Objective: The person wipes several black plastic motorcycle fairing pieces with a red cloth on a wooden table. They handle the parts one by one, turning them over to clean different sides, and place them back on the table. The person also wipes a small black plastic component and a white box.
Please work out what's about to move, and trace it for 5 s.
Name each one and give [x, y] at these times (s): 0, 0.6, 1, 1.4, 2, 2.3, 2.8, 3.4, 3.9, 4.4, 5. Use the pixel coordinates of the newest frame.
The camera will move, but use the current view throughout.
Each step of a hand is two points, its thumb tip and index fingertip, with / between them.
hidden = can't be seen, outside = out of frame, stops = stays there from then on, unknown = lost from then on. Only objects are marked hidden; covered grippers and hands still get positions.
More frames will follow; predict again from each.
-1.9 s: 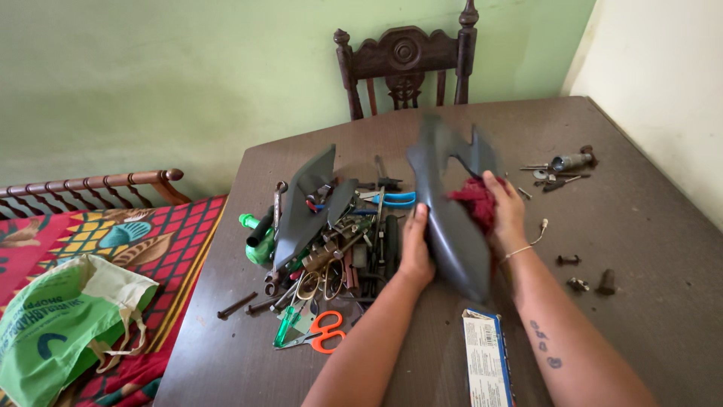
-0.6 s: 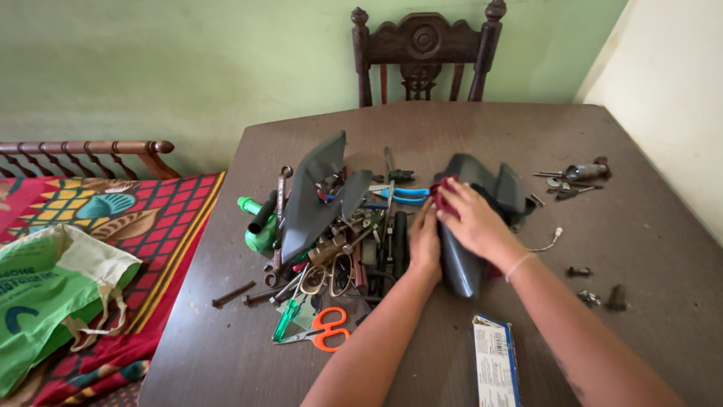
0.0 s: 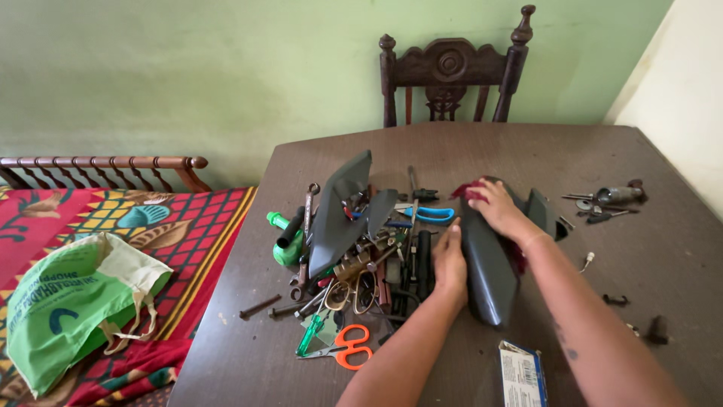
black plastic motorcycle fairing: [488, 251] [500, 220] [493, 253] [489, 246] [491, 247] [492, 254] [498, 220] [480, 208] [475, 183] [507, 191] [490, 203]
red cloth: [472, 194] [517, 256] [468, 214] [472, 189] [484, 179] [475, 201] [497, 227] [517, 249] [528, 232] [505, 234] [510, 296]
left hand: [455, 227]/[461, 219] [431, 226]/[466, 216] [430, 224]/[463, 217] [436, 220]/[463, 214] [440, 220]/[465, 214] [434, 223]/[462, 214] [450, 222]/[463, 208] [441, 212]/[470, 201] [464, 218]/[492, 221] [490, 226]/[501, 224] [468, 218]/[504, 224]
right hand: [471, 204]/[467, 192] [468, 294]/[458, 260] [462, 224]/[457, 209] [471, 193]/[470, 184] [483, 185]/[488, 177] [461, 221]/[461, 202] [475, 252]/[468, 239] [499, 241]/[488, 230] [476, 240]/[482, 217] [509, 231]/[512, 210] [516, 278]/[485, 273]

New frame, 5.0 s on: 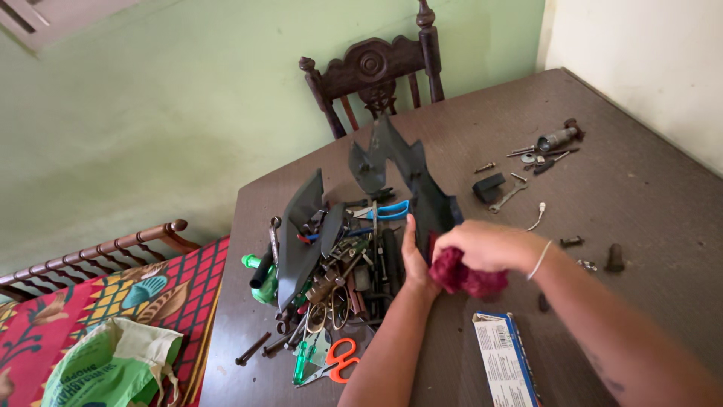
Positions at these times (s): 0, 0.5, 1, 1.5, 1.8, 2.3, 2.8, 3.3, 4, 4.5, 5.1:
black plastic motorcycle fairing: [423, 194] [413, 176] [431, 200] [478, 212] [467, 203] [435, 176] [434, 184] [428, 191] [424, 193] [408, 187] [418, 184]
red cloth: [465, 275] [435, 187] [441, 184] [490, 115] [468, 144] [435, 207] [456, 238] [450, 258] [446, 251] [444, 225] [449, 203]
left hand: [406, 216]/[443, 210] [414, 215]/[450, 203] [415, 215]/[451, 203] [452, 229]/[481, 234] [442, 224]/[473, 225] [422, 217]/[453, 210] [419, 214]/[449, 207] [414, 216]/[445, 224] [409, 215]/[443, 214] [414, 222]/[414, 203] [424, 215]/[417, 193]
right hand: [465, 257]/[439, 260] [425, 213]/[417, 178] [445, 185]/[448, 151] [473, 138]/[481, 98] [463, 158]/[466, 138] [433, 208]/[442, 191] [443, 222]/[447, 203] [442, 252]/[444, 242] [442, 248]/[443, 238] [428, 211]/[449, 189] [427, 200]/[430, 186]

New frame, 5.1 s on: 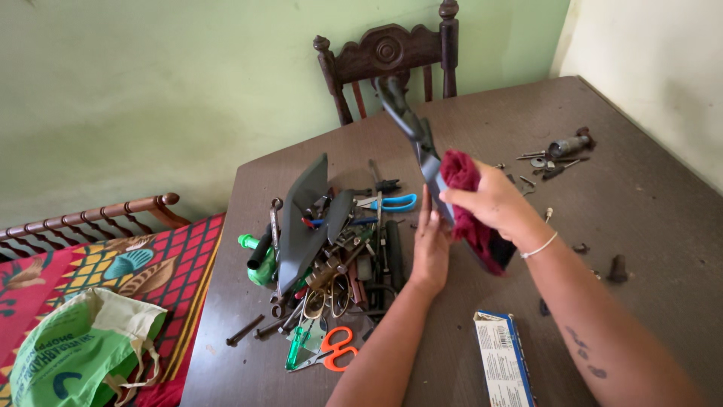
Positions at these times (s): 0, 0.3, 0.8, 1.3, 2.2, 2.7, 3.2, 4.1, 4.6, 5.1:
black plastic motorcycle fairing: [434, 179] [434, 188] [435, 191] [437, 168] [456, 185] [360, 152] [324, 197] [318, 188] [305, 199] [305, 199]
red cloth: [465, 201] [480, 190] [500, 188] [425, 201] [423, 194] [473, 179] [468, 185] [581, 143] [672, 158] [664, 141]
left hand: [437, 212]/[430, 188] [437, 212]/[452, 204] [443, 223]/[431, 202] [424, 222]/[440, 206] [427, 214]/[424, 196] [326, 174]/[313, 163] [284, 189]/[271, 190] [314, 203]/[283, 198] [447, 222]/[413, 197] [495, 392]/[521, 290]
right hand: [444, 196]/[446, 182] [462, 183]/[445, 166] [474, 178]/[481, 162] [409, 230]/[402, 194] [421, 211]/[410, 180] [463, 165]/[462, 140] [454, 176]/[454, 151] [579, 98]/[601, 127] [690, 128]/[679, 107] [687, 114]/[679, 81]

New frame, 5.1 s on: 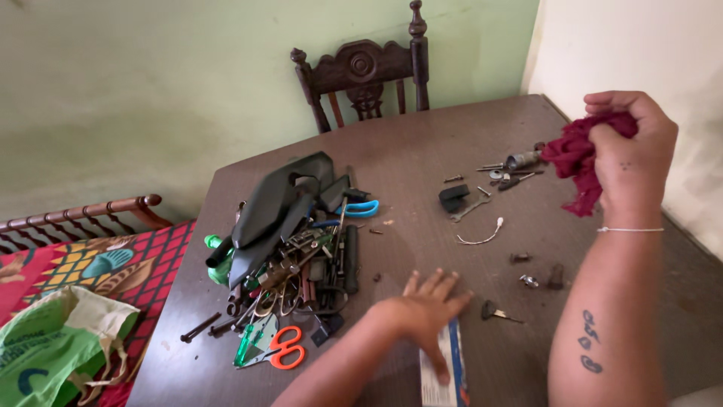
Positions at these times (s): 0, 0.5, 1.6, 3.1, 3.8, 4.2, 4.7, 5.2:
red cloth: [582, 156] [590, 156] [548, 200] [478, 227] [510, 211] [499, 215] [507, 204] [376, 228]
white and blue cardboard box: [444, 364] [392, 216] [383, 219] stops
grey metal lock cylinder: [524, 161] [524, 161] [524, 161] [448, 215] hidden hidden [444, 229] hidden
small black plastic cap: [454, 198] [454, 198] [454, 198] [432, 197] [442, 204] [455, 197] [463, 196] [463, 196]
short white wire with connector: [483, 240] [483, 240] [466, 217] hidden hidden [428, 249] hidden hidden
key with black head: [496, 312] [496, 312] hidden [439, 278] hidden hidden [458, 268] hidden
thick rusty bolt: [556, 277] [556, 277] hidden [463, 247] hidden hidden hidden hidden
small metal wrench: [471, 208] [471, 208] [471, 208] [447, 227] hidden hidden hidden hidden
left hand: [437, 384]/[470, 291] [436, 250]/[436, 227] [479, 257]/[478, 240] [448, 231]/[435, 204] [461, 248]/[469, 225] [479, 222]/[477, 212] [429, 226]/[434, 222] [393, 231]/[402, 216]
right hand: [600, 134]/[591, 104] [605, 135]/[601, 106] [550, 189]/[562, 180] [463, 218]/[457, 206] [535, 180]/[537, 182] [501, 185]/[509, 189] [527, 173]/[525, 180] [369, 240]/[366, 227]

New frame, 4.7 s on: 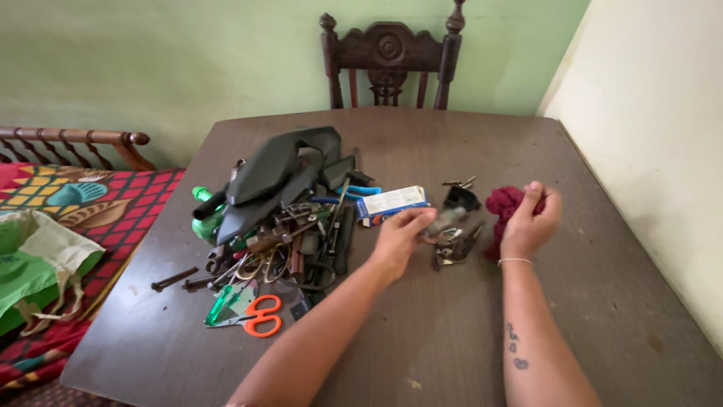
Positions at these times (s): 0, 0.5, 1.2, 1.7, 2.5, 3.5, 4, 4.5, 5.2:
red cloth: [508, 210] [381, 205] [413, 221] [414, 213] [419, 204] [414, 203] [412, 207] [391, 217] [394, 211]
grey metal lock cylinder: [446, 220] hidden hidden [402, 221] [406, 230] [405, 219] [391, 206] [377, 206] [377, 202]
left hand: [430, 216]/[435, 213] [393, 213]/[405, 202] [412, 221]/[417, 216] [398, 206]/[407, 204] [399, 207]/[411, 207] [395, 206]/[409, 201] [375, 199]/[392, 190] [363, 199]/[388, 188] [368, 198]/[386, 193]
right hand: [535, 184]/[531, 191] [372, 216]/[371, 202] [411, 185]/[416, 206] [424, 184]/[418, 188] [418, 183]/[418, 187] [418, 191]/[416, 180] [410, 203]/[408, 191] [385, 229]/[379, 196] [373, 213]/[386, 201]

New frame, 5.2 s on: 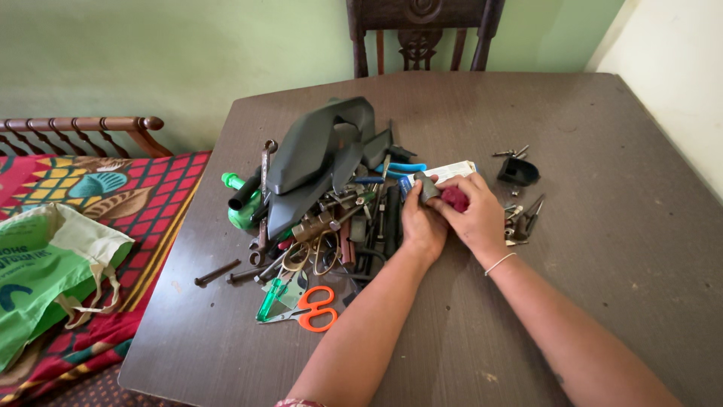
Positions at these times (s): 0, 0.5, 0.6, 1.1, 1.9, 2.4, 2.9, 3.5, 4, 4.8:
red cloth: [454, 199] [454, 201] [456, 200] [454, 200] [464, 204] [458, 198] [506, 197] [502, 202] [531, 191] [559, 182]
grey metal lock cylinder: [427, 188] [425, 190] [426, 190] [428, 189] [432, 192] [453, 203] [476, 215] [420, 171] hidden hidden
left hand: [415, 184]/[435, 177] [413, 184]/[433, 177] [413, 184]/[433, 177] [415, 183]/[435, 177] [419, 179]/[442, 167] [429, 187]/[444, 183] [469, 191]/[480, 202] [431, 178]/[423, 160] [398, 180]/[401, 175] [437, 204]/[436, 199]
right hand: [429, 203]/[444, 188] [435, 203]/[441, 187] [439, 203]/[443, 187] [436, 204]/[445, 188] [442, 213]/[449, 194] [442, 198]/[445, 179] [515, 162]/[506, 166] [499, 167]/[497, 173] [552, 149]/[547, 157] [563, 157]/[569, 157]

